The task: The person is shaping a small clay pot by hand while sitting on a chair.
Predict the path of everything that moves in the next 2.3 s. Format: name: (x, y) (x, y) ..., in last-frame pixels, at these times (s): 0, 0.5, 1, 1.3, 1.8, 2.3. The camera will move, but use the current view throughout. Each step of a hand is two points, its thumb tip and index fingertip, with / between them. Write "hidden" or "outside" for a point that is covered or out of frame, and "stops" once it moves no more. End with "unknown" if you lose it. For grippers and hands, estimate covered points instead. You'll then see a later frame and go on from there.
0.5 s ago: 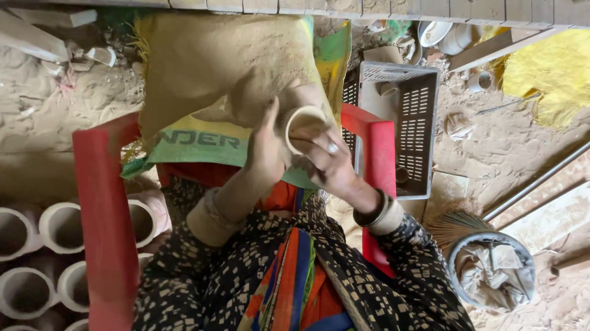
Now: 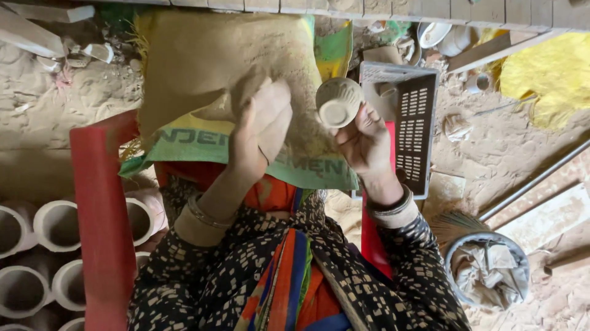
small clay pot: (338, 102) (325, 109) (324, 109) (307, 133) (321, 123) (327, 109)
piece of sandpaper: (276, 124) (290, 103) (299, 106) (303, 97) (301, 122) (304, 145)
left hand: (250, 101)/(274, 87) (278, 125)/(283, 107) (293, 134)/(301, 95) (298, 92)/(289, 46) (291, 96)/(318, 83) (286, 101)/(307, 86)
right hand: (362, 109)/(348, 97) (354, 105)/(332, 96) (338, 122)/(332, 110) (304, 149)/(302, 155) (313, 145)/(312, 134) (320, 140)/(321, 129)

